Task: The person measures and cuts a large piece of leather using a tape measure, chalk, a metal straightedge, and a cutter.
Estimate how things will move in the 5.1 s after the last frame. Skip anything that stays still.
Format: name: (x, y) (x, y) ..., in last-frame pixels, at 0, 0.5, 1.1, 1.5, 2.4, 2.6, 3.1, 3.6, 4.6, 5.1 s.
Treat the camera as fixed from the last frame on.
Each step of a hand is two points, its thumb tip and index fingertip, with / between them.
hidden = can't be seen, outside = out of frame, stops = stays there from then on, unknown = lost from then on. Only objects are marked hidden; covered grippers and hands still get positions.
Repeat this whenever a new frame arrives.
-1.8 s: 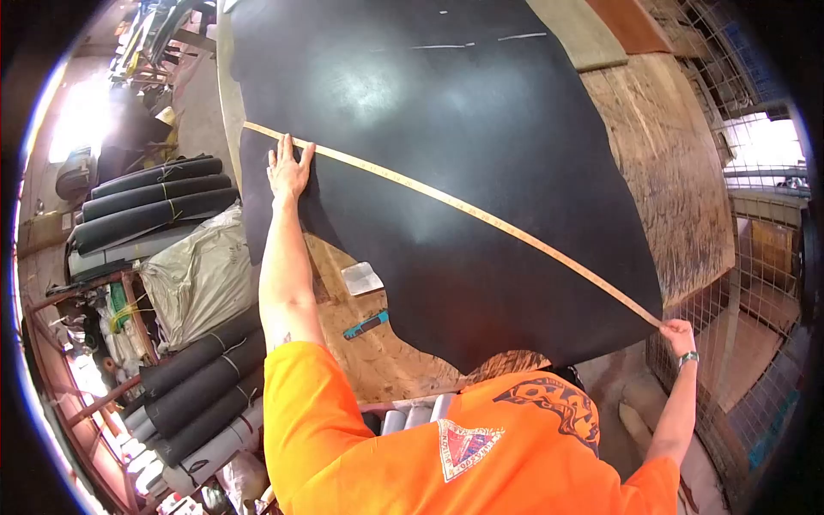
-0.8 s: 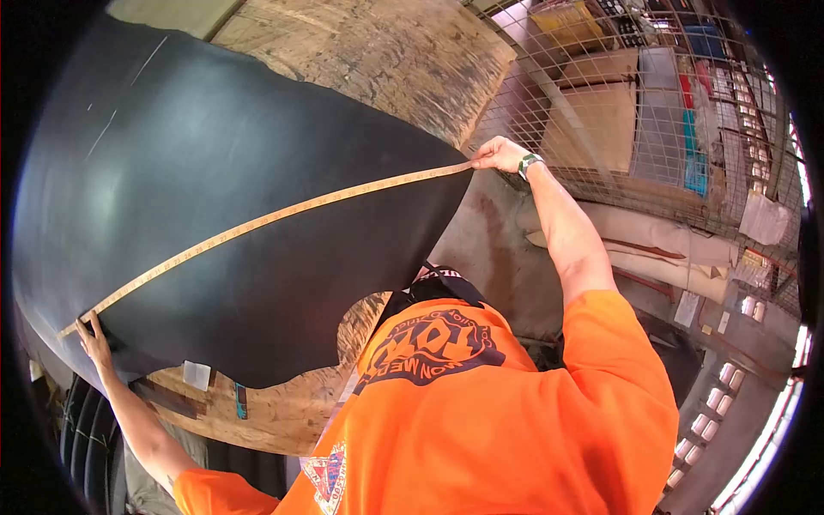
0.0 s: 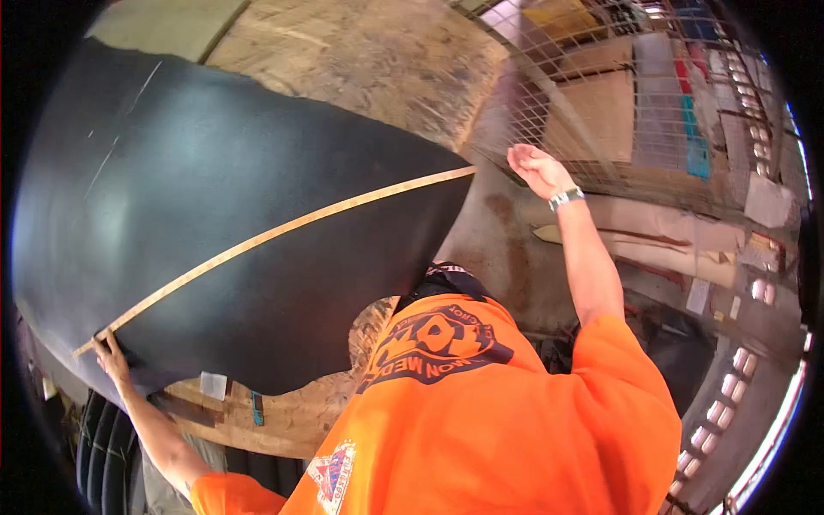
tan measuring tape: (264, 237) (270, 234) (270, 234) (264, 237) (216, 250) (196, 264) (151, 296) (137, 311) (111, 338) (119, 330)
small white chalk: hidden hidden hidden hidden hidden hidden hidden (109, 331) (72, 356) (54, 329)
right hand: (523, 161)/(517, 147) (484, 179)/(478, 169) (459, 170)/(458, 166) (466, 163)/(467, 161) (221, 254)/(220, 251) (225, 252)/(223, 250) (118, 317)/(117, 314) (107, 329)/(106, 327) (70, 357)/(68, 354) (53, 329)/(53, 325)

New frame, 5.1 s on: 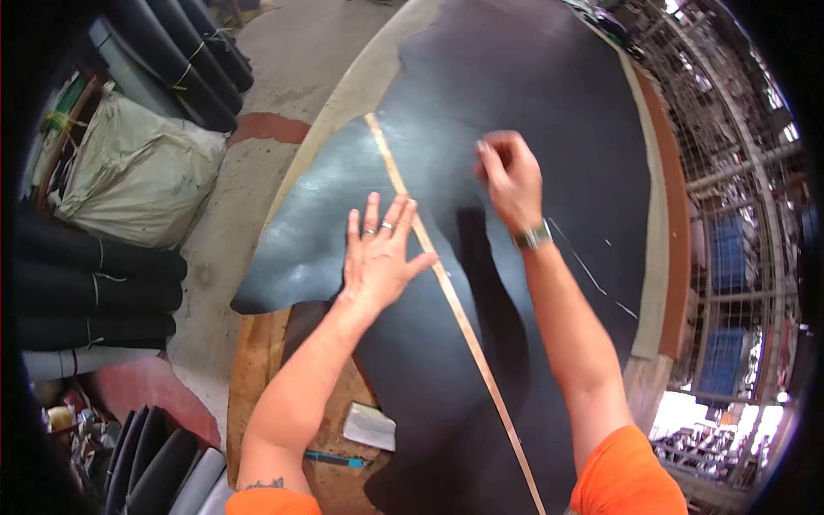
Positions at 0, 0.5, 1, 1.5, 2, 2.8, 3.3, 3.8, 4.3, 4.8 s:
tan measuring tape: (451, 296) (510, 424) outside outside outside hidden hidden hidden hidden hidden
small white chalk: (479, 147) hidden hidden hidden hidden outside (530, 476) (509, 423) (471, 324) (400, 168)
left hand: (431, 255)/(409, 202) (427, 284)/(418, 253) outside outside outside outside outside outside outside (397, 505)/(395, 509)
right hand: (483, 147)/(485, 151) outside outside outside outside outside (532, 475)/(533, 474) (513, 425)/(514, 420) (477, 322)/(478, 319) (401, 165)/(403, 163)

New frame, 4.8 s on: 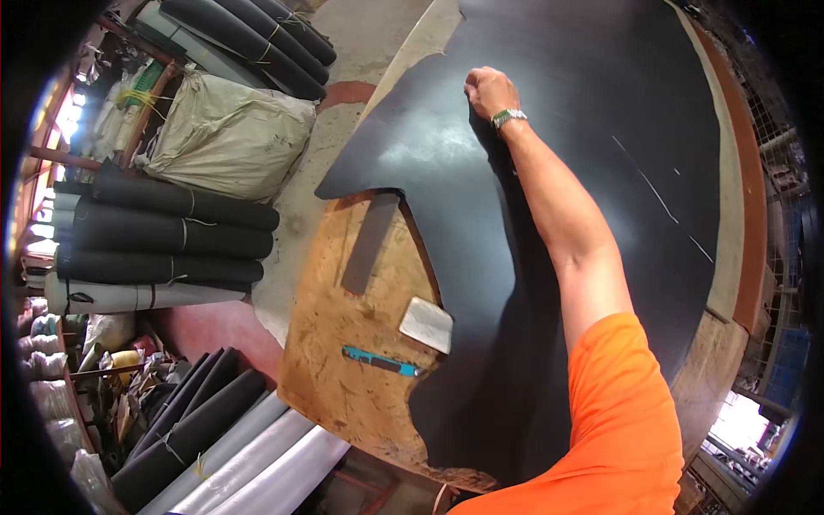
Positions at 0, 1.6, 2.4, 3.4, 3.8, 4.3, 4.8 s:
tan measuring tape: hidden (139, 371) (159, 166) outside outside outside outside
left hand: (444, 450)/(440, 455) (36, 231)/(37, 226) (157, 161)/(156, 153) outside outside outside outside
right hand: (467, 85)/(469, 84) (211, 348)/(206, 332) (153, 177)/(161, 173) outside (407, 2)/(403, 12) outside outside

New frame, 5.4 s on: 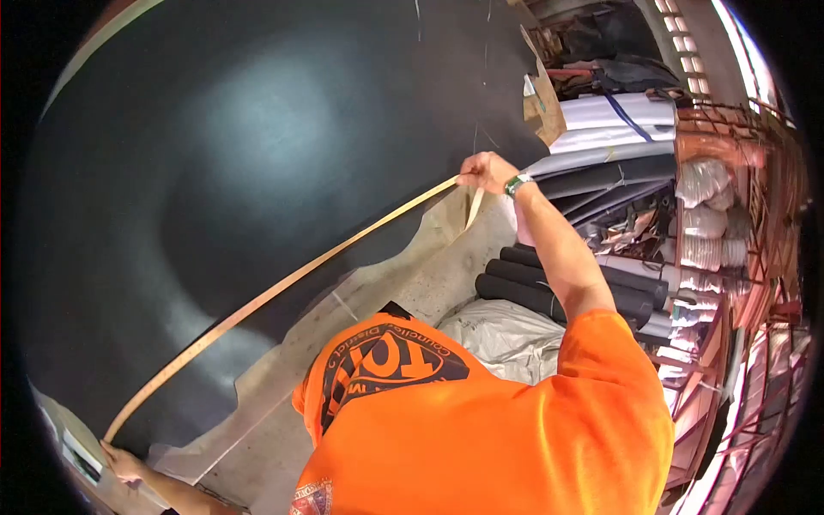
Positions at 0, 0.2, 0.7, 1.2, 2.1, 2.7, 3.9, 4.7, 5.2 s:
tan measuring tape: (283, 285) (289, 270) (301, 264) (276, 282) (244, 325) (252, 327) (341, 255) (356, 242) (382, 228)
left hand: (102, 442)/(100, 446) (101, 440)/(100, 445) (100, 442)/(102, 450) (103, 439)/(106, 443) (127, 449)/(126, 457) (144, 451)/(141, 458) (136, 448)/(138, 455) (129, 444)/(134, 456) unknown
right hand: (459, 181)/(466, 177) (477, 160)/(482, 159) (477, 157)/(483, 151) (483, 155)/(492, 147) (505, 127)/(498, 132) (504, 138)/(519, 132) (499, 149)/(511, 139) (497, 150)/(514, 142) unknown

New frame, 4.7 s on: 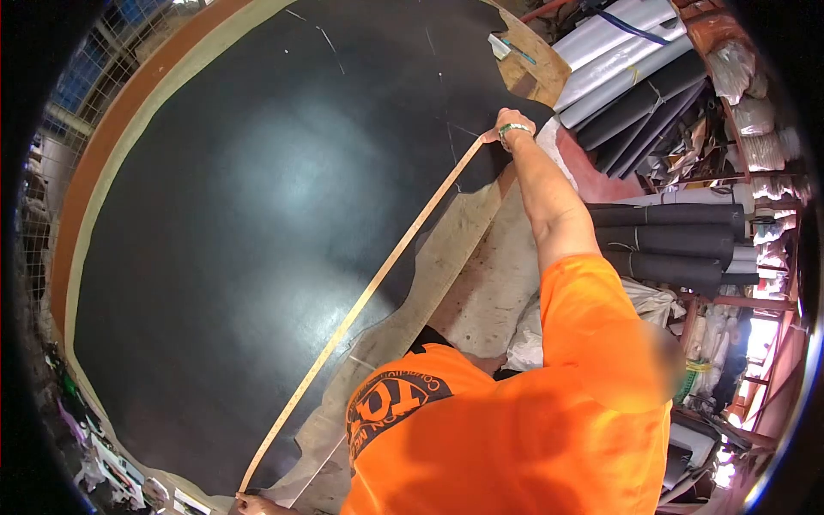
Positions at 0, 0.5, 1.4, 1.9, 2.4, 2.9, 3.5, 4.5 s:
tan measuring tape: (360, 304) (377, 285) (411, 245) (402, 251) (342, 322) (344, 314) (342, 312) (343, 337)

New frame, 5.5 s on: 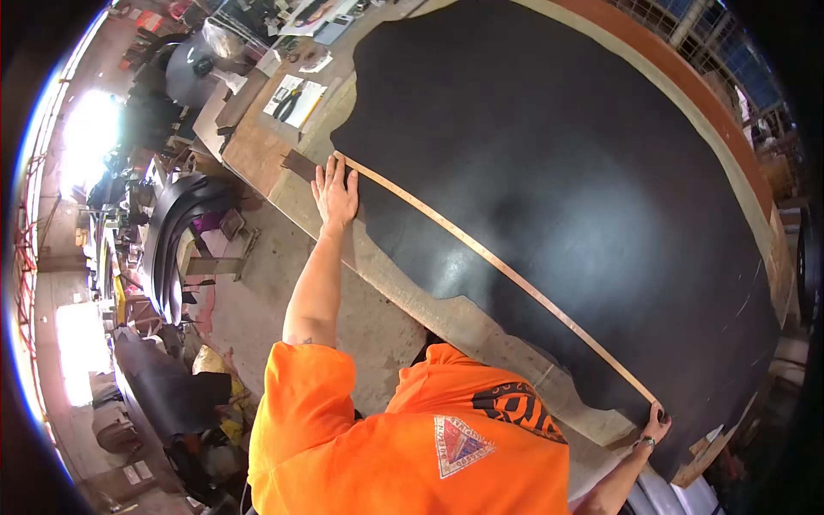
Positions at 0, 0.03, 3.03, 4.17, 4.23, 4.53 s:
tan measuring tape: (500, 264) (501, 266) (595, 359) (583, 346) (577, 343) (554, 316)
right hand: (658, 401)/(665, 410) (658, 402)/(665, 409) (667, 427)/(664, 430) (666, 424)/(665, 429) stops

